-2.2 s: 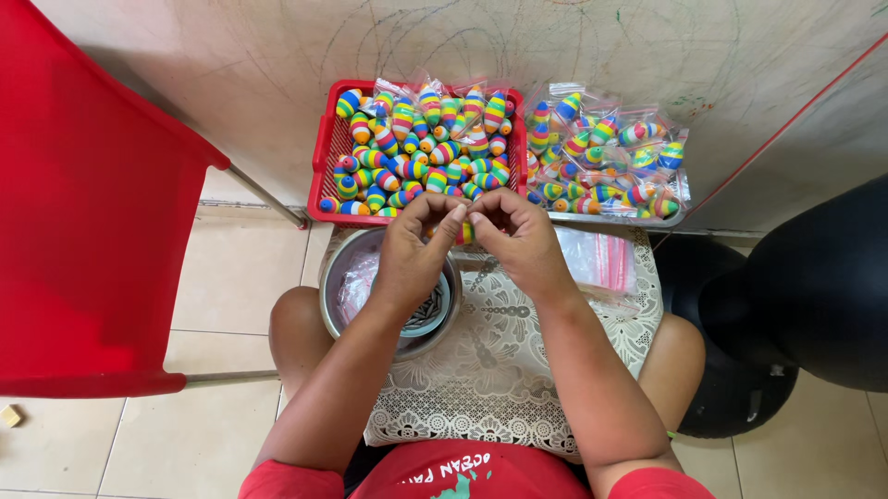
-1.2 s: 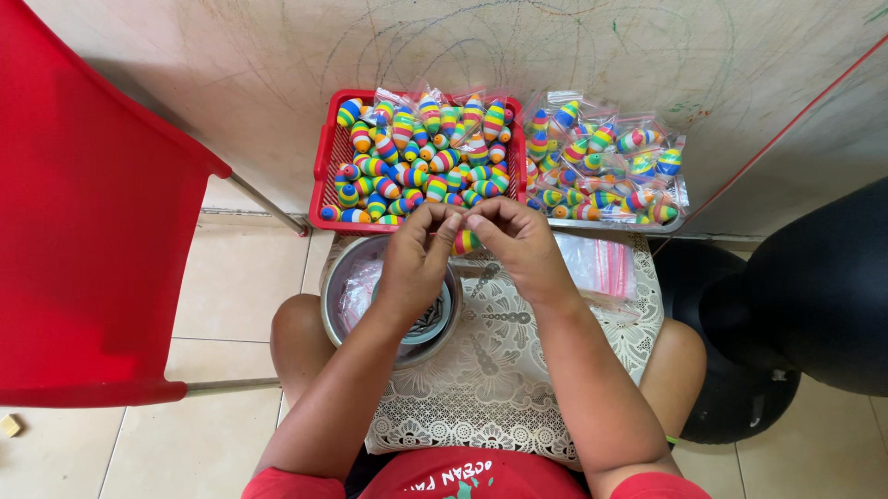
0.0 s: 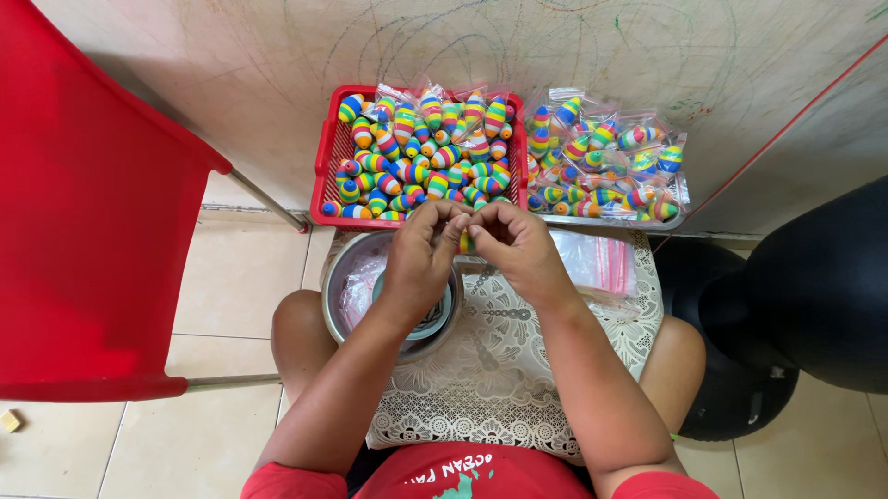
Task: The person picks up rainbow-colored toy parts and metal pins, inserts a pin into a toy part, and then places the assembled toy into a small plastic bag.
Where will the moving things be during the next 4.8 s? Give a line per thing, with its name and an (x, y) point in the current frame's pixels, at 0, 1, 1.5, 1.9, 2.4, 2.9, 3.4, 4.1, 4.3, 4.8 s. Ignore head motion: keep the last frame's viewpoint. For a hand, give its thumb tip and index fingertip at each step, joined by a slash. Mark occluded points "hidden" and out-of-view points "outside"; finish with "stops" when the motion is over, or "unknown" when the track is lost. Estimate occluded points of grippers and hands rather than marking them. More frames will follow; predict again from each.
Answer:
rainbow striped toy in small plastic bag: (465, 240) (467, 241) (468, 240) (475, 244) (477, 247) (478, 245) (477, 243) (478, 249) (479, 250) (488, 266)
left hand: (461, 215)/(465, 224) (468, 223)/(463, 230) (462, 221)/(463, 227) (477, 228)/(476, 224) (471, 223)/(474, 232) (476, 225)/(477, 233) (471, 223)/(473, 233) (475, 226)/(478, 235) (477, 227)/(478, 234) (483, 243)/(492, 238)
right hand: (462, 229)/(460, 228) (474, 240)/(476, 241) (476, 238)/(479, 242) (482, 237)/(485, 243) (485, 245)/(489, 250) (487, 240)/(490, 244) (491, 244)/(490, 250) (486, 253)/(491, 254) (489, 261)/(494, 260) (509, 263)/(502, 267)

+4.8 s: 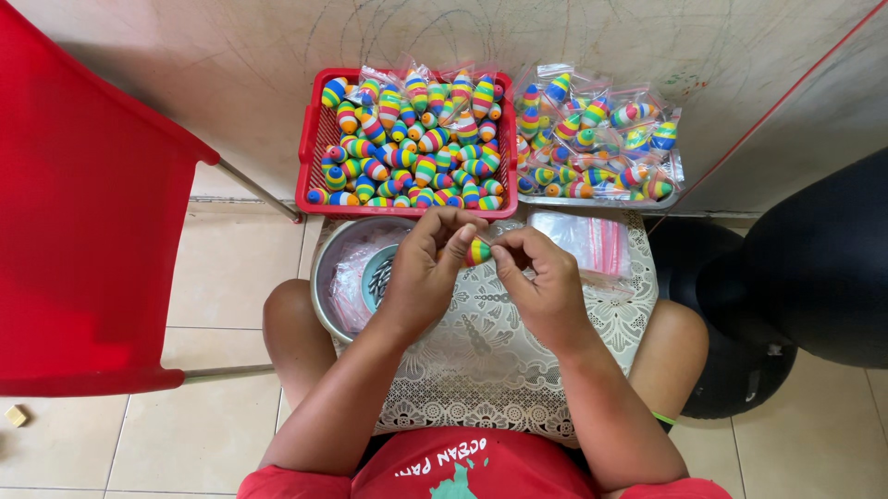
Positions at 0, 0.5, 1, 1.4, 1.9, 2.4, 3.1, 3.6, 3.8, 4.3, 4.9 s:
rainbow striped toy in small plastic bag: (476, 251) (476, 248) (474, 256) (478, 264) (480, 274) (486, 283) (488, 285) (487, 280) (490, 277) (572, 135) (550, 122)
left hand: (470, 227)/(479, 222) (496, 262)/(482, 235) (493, 264)/(475, 219) (499, 266)/(497, 257) (505, 273)/(499, 276) (496, 264)/(490, 273) (497, 270)/(491, 278) (492, 266)/(484, 272) (496, 269)/(490, 267) (465, 265)/(458, 233) (461, 263)/(460, 243)
right hand: (498, 247)/(491, 251) (515, 252)/(507, 254) (507, 266)/(505, 266) (504, 267)/(504, 267) (505, 273)/(505, 277) (511, 283)/(514, 294) (504, 292)/(511, 297) (496, 295)/(510, 276) (501, 278)/(495, 273) (601, 128)/(593, 127) (574, 112)/(565, 108)

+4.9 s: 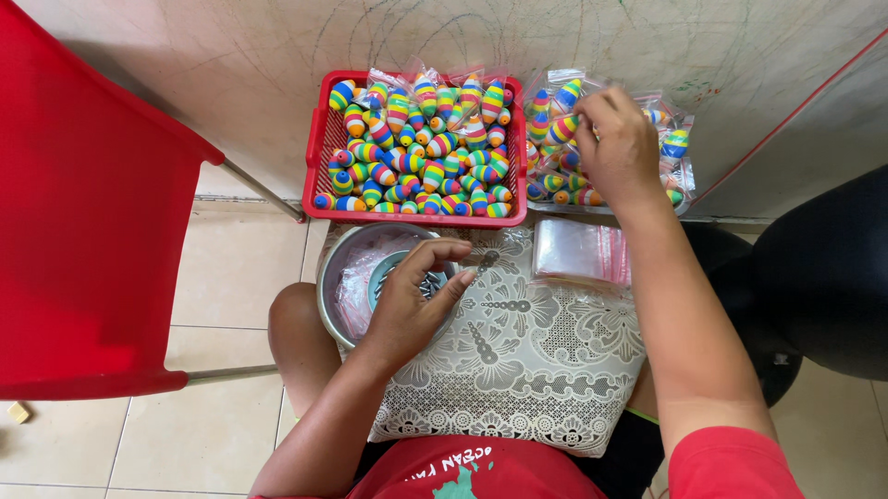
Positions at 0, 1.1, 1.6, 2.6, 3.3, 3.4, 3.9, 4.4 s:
left hand: (472, 273)/(470, 253) (381, 129)/(385, 94) (382, 139)/(382, 91) (444, 131)/(452, 98) (481, 120)/(490, 103) (480, 118)/(492, 101) (453, 149)/(476, 124) (380, 242)/(389, 201)
right hand: (586, 119)/(577, 115) (496, 203)/(502, 180) (462, 218)/(477, 190) (462, 219)/(474, 192) (461, 219)/(475, 192) (462, 220)/(475, 193) (475, 246)/(485, 219) (488, 305)/(493, 281)

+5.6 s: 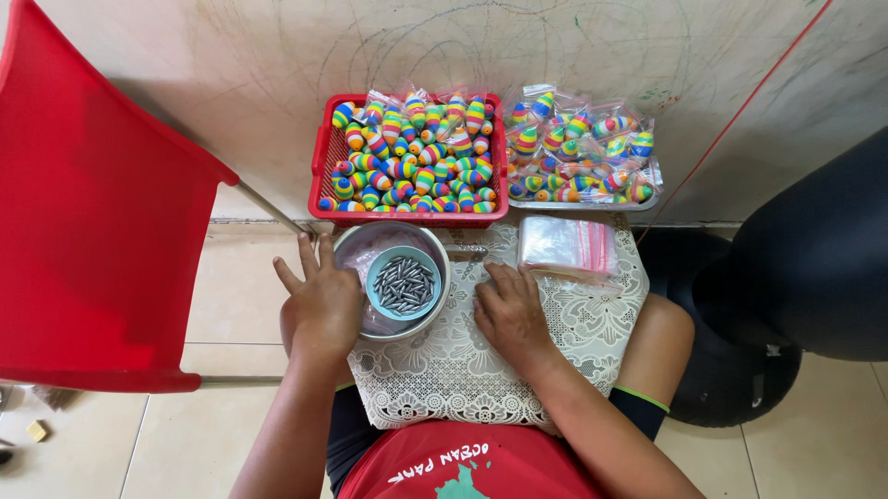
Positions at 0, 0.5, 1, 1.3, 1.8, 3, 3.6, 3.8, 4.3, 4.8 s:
small empty clear zip bag: hidden (353, 271) (347, 283) (364, 245) (427, 259) (482, 262) (484, 271) (487, 273) (501, 283) (499, 287)
left hand: (355, 298)/(350, 289) (362, 291)/(350, 290) (347, 280)/(340, 284) (350, 242)/(357, 248) (420, 244)/(419, 241) (475, 258)/(464, 244) (469, 266)/(457, 250) (469, 269)/(458, 252) (517, 312)/(514, 266) (512, 308)/(510, 271)
right hand: (474, 300)/(477, 291) (474, 301)/(478, 292) (474, 303)/(478, 294) (477, 302)/(480, 293) (479, 300)/(478, 289) (496, 270)/(496, 269) (508, 268)/(504, 273) (511, 264)/(505, 280) (506, 272)/(516, 309) (501, 277)/(507, 300)

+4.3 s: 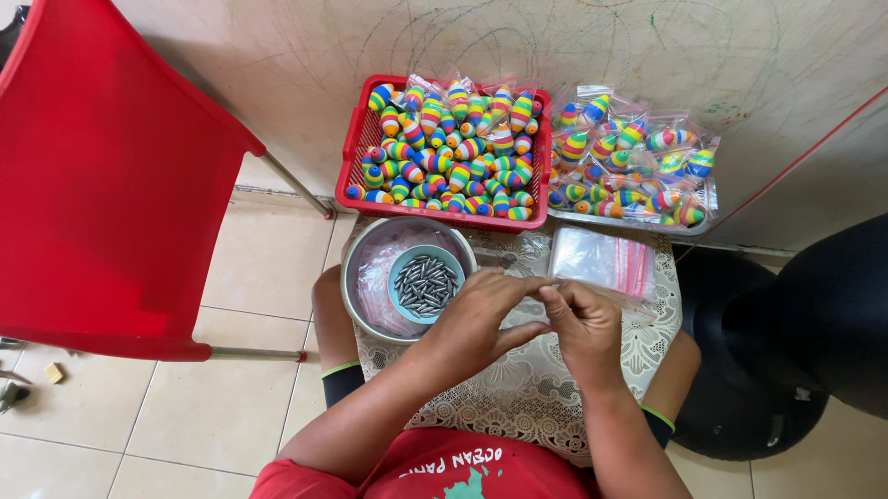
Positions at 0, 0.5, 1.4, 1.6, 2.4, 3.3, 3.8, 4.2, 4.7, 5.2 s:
left hand: (549, 329)/(552, 280) (543, 324)/(546, 285) (530, 308)/(539, 288) (530, 310)/(532, 277) (524, 298)/(532, 283) (525, 299)/(526, 297) (517, 286)/(515, 289) (514, 275)/(508, 267) (539, 302)/(538, 265) (530, 306)/(533, 274)
right hand: (542, 285)/(547, 325) (535, 290)/(538, 314) (534, 302)/(530, 307) (543, 297)/(536, 309) (536, 302)/(529, 307) (522, 320)/(533, 329) (543, 308)/(542, 309) (541, 297)/(538, 294) (535, 301)/(524, 281) (534, 303)/(520, 289)

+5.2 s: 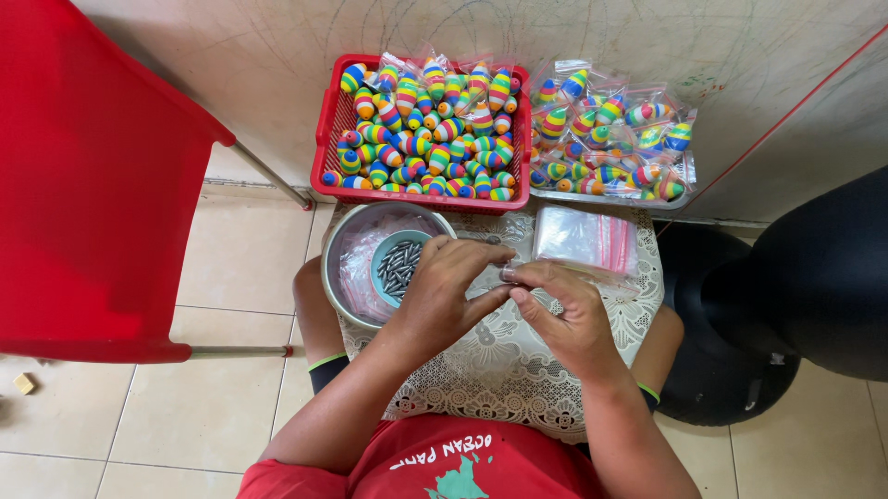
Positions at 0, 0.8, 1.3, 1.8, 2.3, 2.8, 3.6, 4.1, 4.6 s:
small empty clear zip bag: (504, 276) (508, 280) (506, 279) (499, 285) (497, 281) (494, 283) (336, 252) (358, 236) (413, 254)
left hand: (513, 289)/(515, 257) (515, 291)/(516, 258) (518, 291)/(515, 261) (517, 297)/(516, 270) (510, 292)/(510, 265) (505, 293)/(506, 266) (364, 239)/(349, 214) (375, 233)/(378, 212) (437, 256)/(433, 227)
right hand: (517, 286)/(502, 272) (509, 291)/(514, 289) (512, 290)/(504, 287) (508, 293)/(495, 290) (506, 290)/(495, 291) (501, 297)/(490, 291) (545, 258)/(529, 260) (489, 256)/(483, 251) (551, 244)/(545, 239)

